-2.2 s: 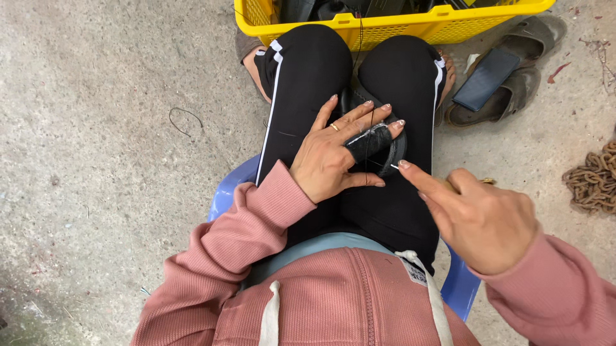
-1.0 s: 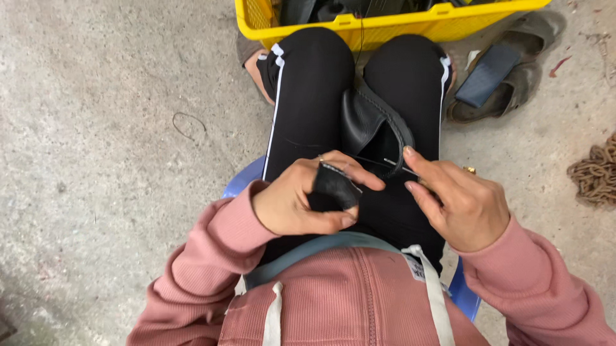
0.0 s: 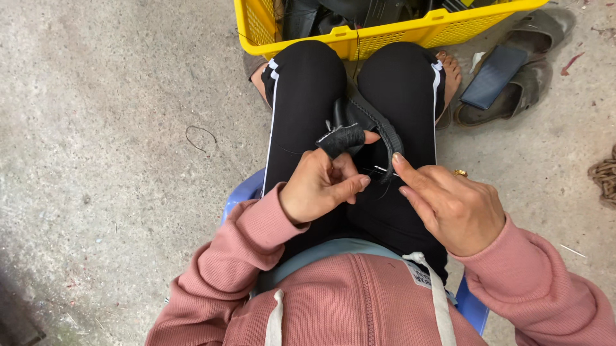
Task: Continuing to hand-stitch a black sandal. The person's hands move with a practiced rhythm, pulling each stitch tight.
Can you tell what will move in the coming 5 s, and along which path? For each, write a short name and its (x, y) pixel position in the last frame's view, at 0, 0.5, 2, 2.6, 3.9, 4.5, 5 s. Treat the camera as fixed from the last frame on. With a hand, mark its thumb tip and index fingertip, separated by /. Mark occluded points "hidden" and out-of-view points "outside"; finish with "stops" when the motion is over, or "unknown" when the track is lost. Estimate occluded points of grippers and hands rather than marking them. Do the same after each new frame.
black slide sandal: (371, 127) (366, 130) (364, 143) stops
wooden-handled stitching awl: (410, 182) (507, 232) outside (447, 216) (416, 201) (416, 195) (415, 195)
thin black thread: (373, 177) (421, 188) (407, 187) (332, 152) (315, 173) (280, 159) (272, 157)
left hand: (369, 181)/(375, 137) (380, 173)/(398, 155) (336, 225)/(323, 225) (240, 65)/(270, 67) (246, 161)/(234, 150) (382, 196)/(387, 146) (367, 198)/(365, 170)
right hand: (408, 186)/(396, 161) (516, 251)/(485, 212) (539, 156)/(546, 134) (449, 172)/(443, 201) (423, 209)/(402, 183) (422, 200)/(402, 180) (408, 201)/(406, 186)

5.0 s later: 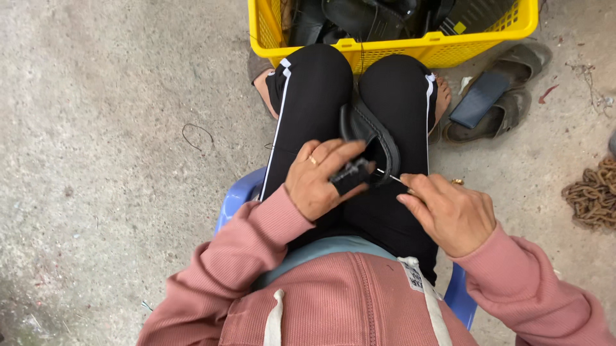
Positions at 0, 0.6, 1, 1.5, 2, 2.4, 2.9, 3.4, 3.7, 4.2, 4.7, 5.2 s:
black slide sandal: (371, 137) (375, 133) (372, 134) (372, 139) (372, 139) (372, 139) (372, 139) (355, 144) (365, 122) (365, 124) (363, 117) (365, 116)
wooden-handled stitching awl: (412, 189) (406, 187) (477, 227) (433, 194) (538, 193) (424, 196) (469, 196) (387, 140) (398, 166) (417, 205) (409, 204) (410, 202)
thin black thread: (279, 147) (367, 175) (419, 190) (381, 174) (425, 184) (395, 187) (354, 155) (296, 155) (352, 183) (320, 180) (285, 164) (285, 164)
left hand: (368, 190)/(368, 162) (375, 184)/(375, 170) (381, 174)/(399, 151) (353, 168)/(339, 162) (361, 181)/(373, 161) (346, 126)/(360, 118) (302, 82)/(320, 77) (68, 84)/(88, 85) (321, 183)/(320, 162) (225, 148)/(209, 137) (374, 192)/(382, 150) (375, 192)/(383, 150)
right hand: (406, 195)/(405, 181) (403, 193)/(394, 168) (492, 240)/(462, 206) (411, 190)/(415, 192) (475, 189)/(481, 150) (409, 184)/(411, 167) (460, 176)/(441, 196) (360, 141)/(369, 110) (377, 150)/(373, 132) (415, 213)/(402, 183) (408, 210)/(392, 185) (408, 211)/(393, 186)

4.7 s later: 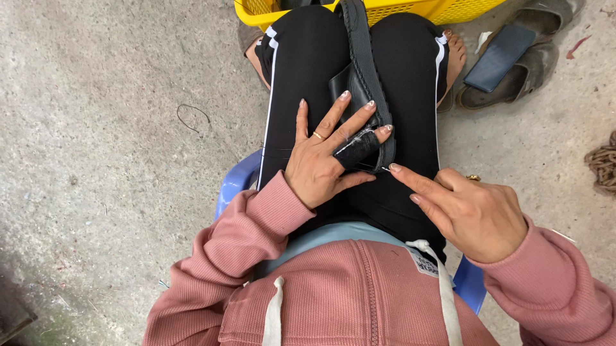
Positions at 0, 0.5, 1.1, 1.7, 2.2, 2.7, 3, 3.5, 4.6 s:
wooden-handled stitching awl: (418, 188) (418, 186) (409, 179) (402, 175) (420, 181) (452, 249) (436, 198) (432, 205) (426, 206)
thin black thread: (279, 150) (279, 150) (279, 150) (361, 168) (368, 169) (390, 183) (396, 181) (410, 171) (334, 138)
left hand: (378, 176)/(386, 129) (379, 176)/(387, 129) (378, 171)/(387, 125) (360, 225)/(363, 214) (358, 186)/(368, 142) (329, 145)/(351, 126) (383, 181)/(399, 139) (398, 142)/(403, 137) (368, 212)/(379, 196)
right hand: (416, 195)/(398, 168) (416, 196)/(399, 170) (404, 188)/(391, 163) (394, 178)/(399, 166) (427, 187)/(402, 154) (457, 252)/(440, 250) (397, 207)/(419, 181) (439, 170)/(438, 187) (418, 215)/(401, 186)

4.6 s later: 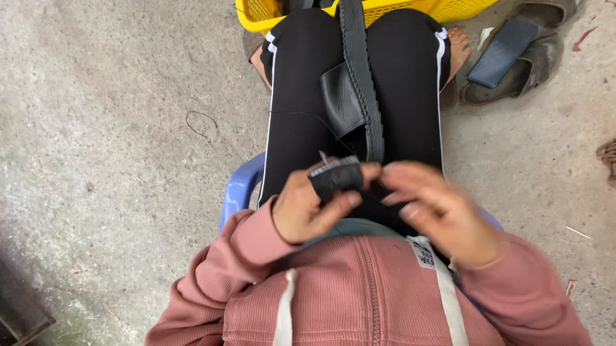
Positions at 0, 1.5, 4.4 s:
wooden-handled stitching awl: (424, 197) (455, 176) (409, 196)
left hand: (365, 201)/(375, 185) (226, 116)/(218, 113) (256, 99)/(247, 86)
right hand: (416, 206)/(399, 178) (448, 181)/(434, 151) (472, 176)/(470, 183)

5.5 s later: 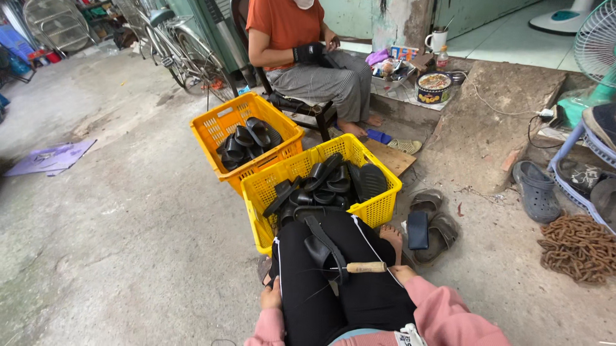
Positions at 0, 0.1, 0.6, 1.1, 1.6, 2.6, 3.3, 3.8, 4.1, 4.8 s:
right hand: (387, 267)/(385, 270) (388, 268)/(386, 272) (388, 267)/(385, 271) (390, 267)/(388, 271) (395, 268)/(394, 269) (403, 271)/(400, 270) (403, 269)/(401, 271) (403, 271)/(398, 270) (401, 271)/(394, 269) (397, 270)/(394, 270)

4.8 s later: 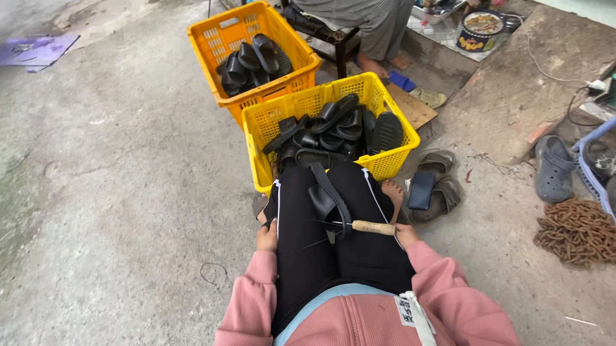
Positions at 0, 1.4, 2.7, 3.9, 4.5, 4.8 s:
wooden-handled stitching awl: (372, 227) (367, 232) (428, 252) (439, 208) (404, 213) (392, 202)
thin black thread: (314, 242) (323, 211) (363, 214) (359, 210) (312, 178) (315, 183)
left hand: (276, 217)/(275, 225) (310, 238)/(300, 243) (333, 225)/(345, 206) (329, 245)/(318, 252) (267, 182)/(280, 183) (314, 231)/(311, 233)
right hand: (392, 228)/(388, 228) (362, 229)/(353, 213) (430, 254)/(400, 230) (416, 202)/(407, 191) (385, 191)/(387, 209) (378, 202)/(372, 190)

